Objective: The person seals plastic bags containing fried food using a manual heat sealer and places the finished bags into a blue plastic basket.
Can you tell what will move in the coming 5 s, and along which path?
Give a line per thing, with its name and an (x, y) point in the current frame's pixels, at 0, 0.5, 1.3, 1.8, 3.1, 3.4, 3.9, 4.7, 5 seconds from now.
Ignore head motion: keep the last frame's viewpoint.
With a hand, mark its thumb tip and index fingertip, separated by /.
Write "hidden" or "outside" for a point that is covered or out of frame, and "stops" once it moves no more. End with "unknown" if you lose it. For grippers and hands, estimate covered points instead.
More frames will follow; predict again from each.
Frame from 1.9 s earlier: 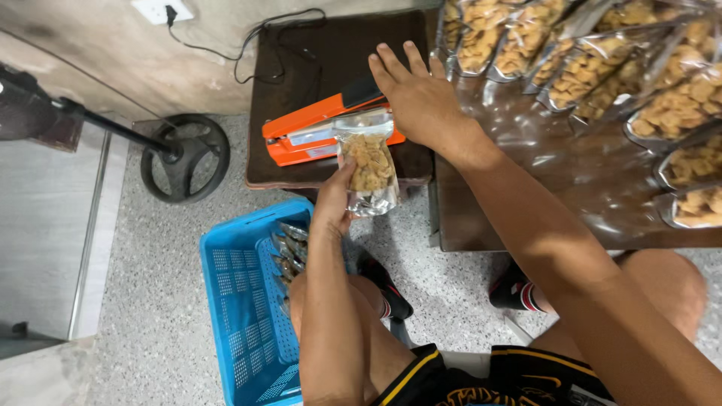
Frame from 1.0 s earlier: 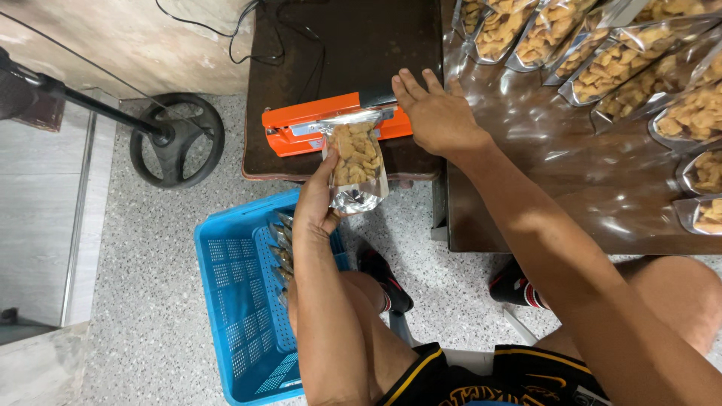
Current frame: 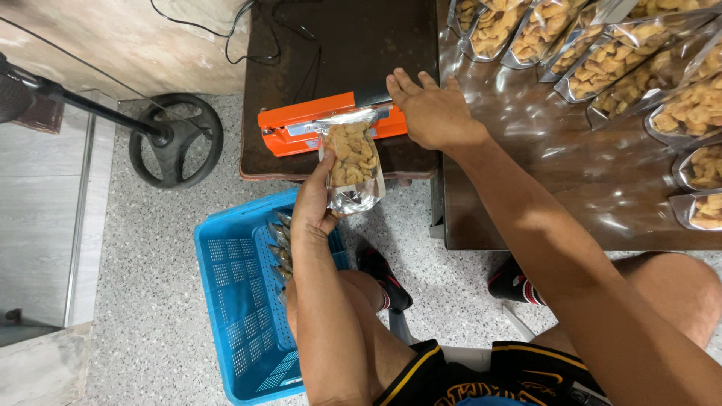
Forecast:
clear foil bag of fried snacks: (351, 160) (357, 166) (388, 170) (196, 336) (284, 318) hidden hidden hidden hidden
clear foil bag of fried snacks: hidden hidden hidden hidden hidden hidden hidden (639, 105) (499, 144)
left hand: (328, 152)/(351, 154) (334, 156)/(359, 156) (372, 199)/(372, 164) (201, 349)/(133, 323) (290, 320)/(268, 325) (258, 289)/(243, 286) (504, 160)/(499, 123) (558, 121)/(542, 87) (468, 162)/(463, 113)
right hand: (418, 115)/(392, 77) (416, 114)/(390, 79) (409, 103)/(408, 57) (205, 307)/(188, 308) (287, 338)/(280, 329) (269, 307)/(263, 299) (512, 178)/(507, 160) (684, 87)/(706, 44) (554, 93)/(536, 63)

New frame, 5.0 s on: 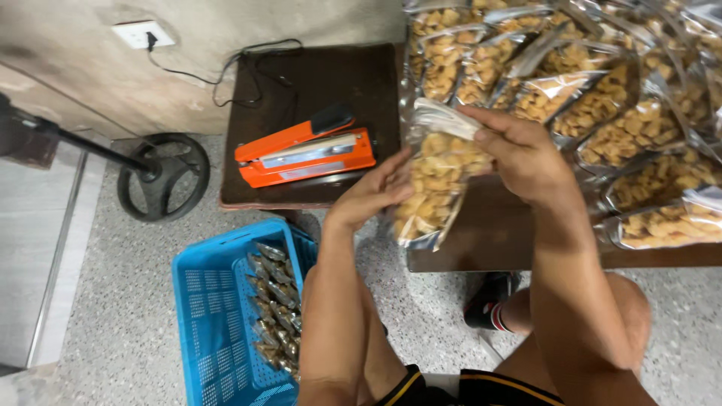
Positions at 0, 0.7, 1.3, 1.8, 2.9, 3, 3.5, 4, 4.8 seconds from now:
clear foil bag of fried snacks: (438, 175) (325, 187) (318, 188) (317, 188) (331, 203) (334, 205) (330, 202) (327, 197) (208, 353)
left hand: (412, 190)/(411, 150) (313, 182)/(327, 180) (306, 177)/(318, 175) (305, 177)/(316, 175) (321, 211)/(320, 185) (321, 215)/(319, 186) (314, 212)/(317, 181) (324, 218)/(315, 180) (202, 351)/(168, 330)
right hand: (473, 133)/(459, 109) (371, 138)/(348, 102) (375, 147)/(355, 110) (371, 146)/(354, 110) (384, 129)/(361, 87) (380, 128)/(364, 91) (355, 152)/(330, 130) (347, 146)/(333, 129) (213, 351)/(213, 348)

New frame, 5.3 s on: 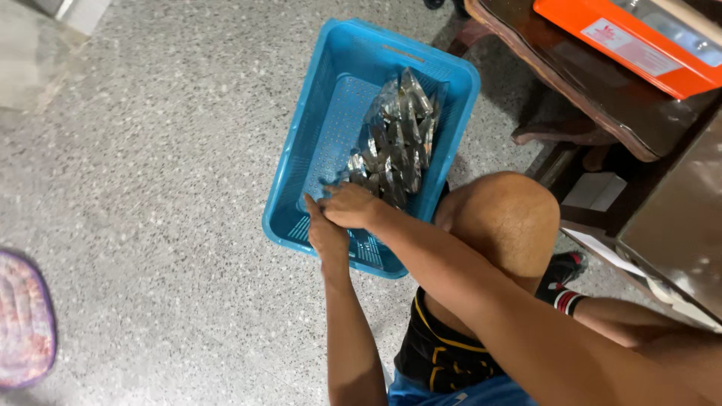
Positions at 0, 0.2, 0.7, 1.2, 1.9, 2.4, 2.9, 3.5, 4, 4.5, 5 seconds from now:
clear foil bag of fried snacks: outside outside outside outside outside outside (720, 190) (643, 107) stops
left hand: (339, 213)/(301, 195) (353, 215)/(327, 201) (354, 211)/(345, 205) (621, 192)/(620, 179) outside outside outside (678, 68)/(677, 77) (687, 62)/(680, 73) (678, 65)/(674, 71) (684, 63)/(679, 68)
right hand: (332, 216)/(327, 210) (341, 217)/(339, 210) (343, 213)/(348, 216) (599, 224)/(589, 199) outside outside outside outside outside outside outside

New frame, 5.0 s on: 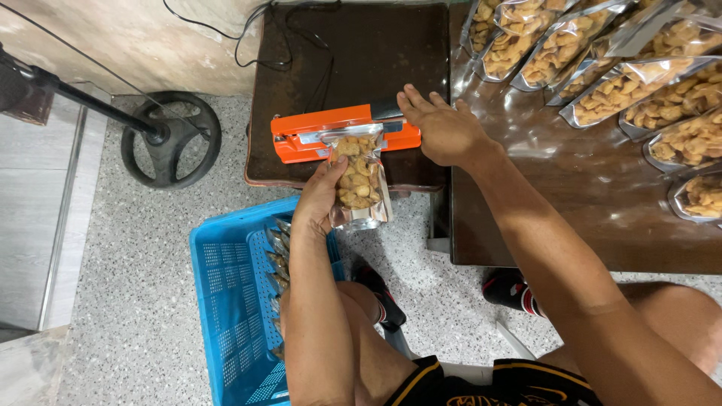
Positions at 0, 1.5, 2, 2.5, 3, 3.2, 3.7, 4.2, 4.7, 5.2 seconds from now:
clear foil bag of fried snacks: (359, 177) (424, 206) (256, 263) (230, 270) (251, 247) (259, 248) stops
clear foil bag of fried snacks: (698, 194) (698, 194) (698, 194) (698, 194) (698, 194) (698, 194) (698, 194) (698, 194) outside (562, 201)
left hand: (344, 156)/(356, 151) (415, 228)/(412, 178) (231, 284)/(197, 252) (213, 274)/(204, 269) (266, 247)/(248, 245) (260, 247)/(245, 244) (270, 213)/(259, 201) (656, 169)/(653, 155) outside (591, 228)/(580, 177)
right hand: (439, 136)/(403, 92) (436, 149)/(422, 121) (250, 257)/(243, 253) (223, 264)/(212, 269) (254, 266)/(245, 261) (249, 278)/(238, 273) (261, 259)/(213, 256) (677, 219)/(688, 178) outside (696, 184)/(669, 178)

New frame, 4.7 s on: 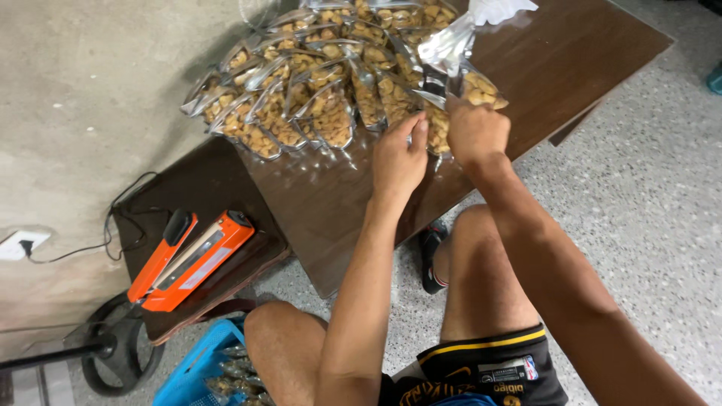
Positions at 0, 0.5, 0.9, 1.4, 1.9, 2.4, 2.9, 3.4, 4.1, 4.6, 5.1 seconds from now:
clear foil bag of fried snacks: (440, 122) (333, 219) (248, 264) (223, 273) (221, 274) (218, 276) (222, 274) (228, 276) (205, 289) outside outside
left hand: (424, 121)/(423, 112) (331, 234)/(322, 201) (216, 270)/(240, 265) (183, 274)/(202, 262) (179, 274)/(200, 263) (176, 276)/(196, 265) (182, 276)/(202, 267) (191, 283)/(216, 279) (177, 328)/(157, 305) outside (241, 405)/outside
right hand: (460, 116)/(456, 103) (326, 183)/(328, 183) (212, 213)/(185, 181) (216, 219)/(179, 201) (228, 220)/(196, 203) (224, 219)/(198, 202) (225, 217)/(200, 202) (228, 213)/(184, 200) (155, 269)/(163, 267) outside outside

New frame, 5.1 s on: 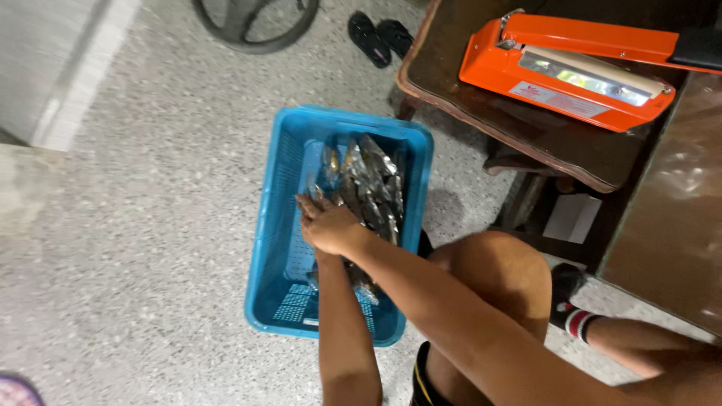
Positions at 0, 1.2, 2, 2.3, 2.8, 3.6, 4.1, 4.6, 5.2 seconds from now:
orange heat sealer with black-handled lever: (575, 68) (575, 68) (575, 68) (575, 68) (575, 68) (577, 81) (571, 83) (572, 83) (593, 81)
clear foil bag of fried snacks: (316, 197) (329, 191) stops
clear foil bag of fried snacks: outside outside outside outside (700, 205) (566, 145) (563, 147) (567, 147) (569, 158)
left hand: (335, 212)/(323, 202) (718, 215)/(719, 171) outside outside outside/(713, 185) (616, 118)/(605, 121) (620, 118)/(605, 124) (621, 118)/(605, 124) (619, 147)/(596, 145)
right hand: (309, 226)/(303, 211) (631, 289)/(635, 222) outside outside outside outside (717, 131)/(717, 73) outside/(721, 71) outside

